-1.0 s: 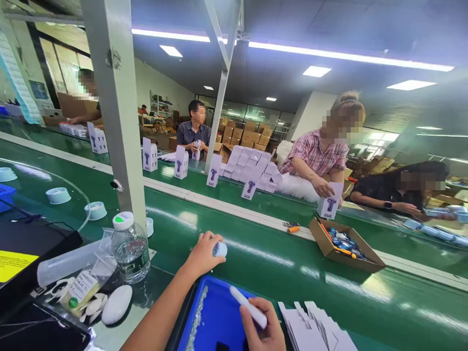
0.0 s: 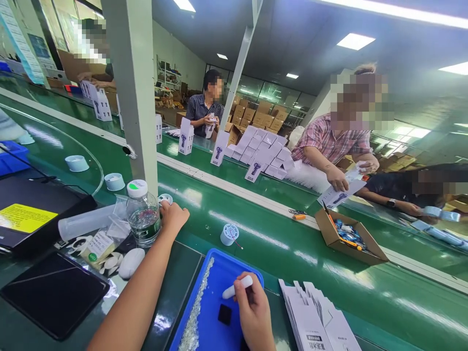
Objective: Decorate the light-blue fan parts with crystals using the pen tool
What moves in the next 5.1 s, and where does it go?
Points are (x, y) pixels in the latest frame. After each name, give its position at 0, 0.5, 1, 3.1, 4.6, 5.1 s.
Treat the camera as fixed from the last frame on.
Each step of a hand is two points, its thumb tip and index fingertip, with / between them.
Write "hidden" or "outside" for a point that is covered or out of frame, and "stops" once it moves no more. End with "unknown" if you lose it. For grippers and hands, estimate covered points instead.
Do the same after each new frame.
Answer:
white pen tool: (238, 287) (265, 288) (250, 286) hidden (260, 291) (262, 290)
light-blue round fan part: (165, 202) (201, 208) (207, 209) (259, 236) (231, 271) (231, 271)
left hand: (184, 209)/(178, 208) (205, 214)/(202, 212) (207, 201)/(205, 206) (254, 232)/(237, 220) (202, 210)/(199, 210) (189, 209)/(179, 198)
right hand: (238, 279)/(236, 285) (264, 277)/(264, 293) (248, 280)/(247, 290) unknown

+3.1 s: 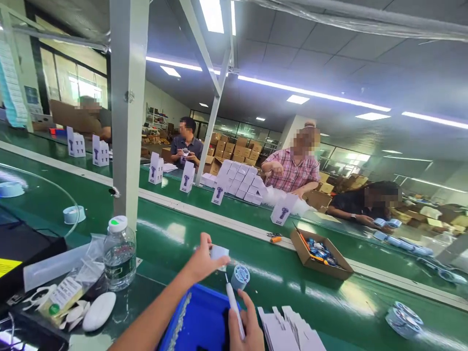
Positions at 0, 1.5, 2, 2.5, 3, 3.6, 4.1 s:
white pen tool: hidden (235, 320) (238, 319) (233, 320) (208, 336) (233, 312) (241, 305)
light-blue round fan part: (219, 253) (193, 283) stops
light-blue round fan part: hidden hidden hidden hidden (150, 242) (183, 251) (221, 267)
left hand: (227, 258)/(213, 248) (183, 243)/(179, 244) (170, 244)/(161, 234) (169, 245)/(157, 234) (170, 247)/(168, 244) (189, 240)/(184, 243) (229, 253)/(222, 258)

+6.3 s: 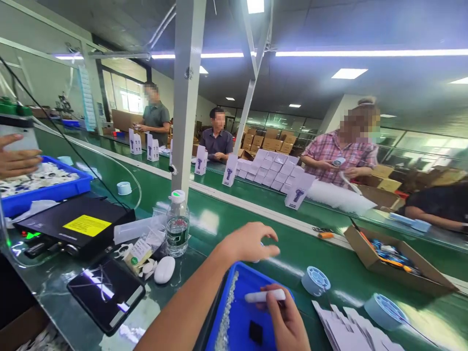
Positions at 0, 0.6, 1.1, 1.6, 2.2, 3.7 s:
white pen tool: hidden (262, 296) (290, 298) (293, 299) (295, 297) (275, 299)
light-blue round fan part: hidden hidden hidden (196, 213) (245, 215) (265, 230)
left hand: (278, 247)/(280, 241) (215, 225)/(208, 212) (211, 222)/(205, 212) (211, 222)/(206, 220) (244, 220)/(242, 221) (263, 218)/(257, 222)

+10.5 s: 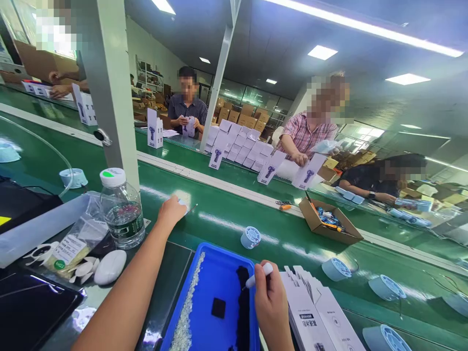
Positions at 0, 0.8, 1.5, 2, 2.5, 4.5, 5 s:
white pen tool: (259, 275) (256, 275) (248, 278) (244, 278) (258, 265) (241, 274) (224, 271)
light-blue round fan part: (181, 202) (225, 206) (227, 210) (225, 211) (234, 219) (229, 235) (229, 235)
left hand: (183, 208)/(179, 203) (229, 196)/(220, 200) (233, 197)/(229, 203) (232, 201)/(227, 205) (240, 208)/(232, 214) (209, 207)/(205, 199) (164, 200)/(156, 192)
right hand: (259, 265)/(257, 276) (255, 266)/(254, 280) (245, 271)/(245, 283) (243, 271)/(243, 282) (261, 269)/(256, 263) (247, 270)/(242, 269) (227, 272)/(221, 265)

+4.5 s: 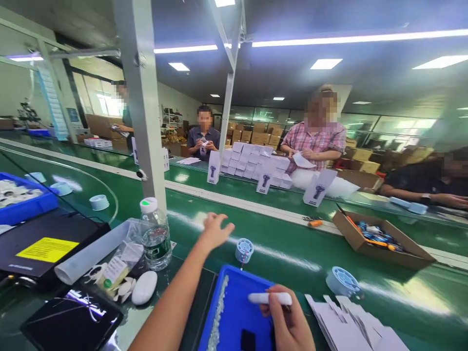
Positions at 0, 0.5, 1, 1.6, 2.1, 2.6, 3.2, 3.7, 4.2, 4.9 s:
white pen tool: (269, 298) (251, 295) (283, 302) (280, 304) (272, 307) (285, 300) (300, 288) (297, 293) (263, 292) (246, 297)
light-blue round fan part: hidden hidden hidden (180, 219) (194, 220) (252, 232) (276, 244) (292, 248) (243, 244) (247, 251)
left hand: (231, 226)/(226, 219) (190, 222)/(183, 215) (190, 225)/(175, 213) (196, 223)/(191, 223) (206, 221)/(204, 220) (255, 222)/(248, 226) (279, 230)/(270, 240) (299, 244)/(286, 248) (245, 253)/(247, 239) (197, 194)/(200, 192)
right hand: (274, 293)/(270, 293) (253, 295)/(248, 289) (278, 290)/(280, 305) (276, 294)/(278, 309) (268, 296)/(270, 310) (288, 302)/(285, 296) (305, 291)/(297, 279) (294, 293)/(277, 295) (261, 290)/(263, 290) (245, 295)/(242, 291)

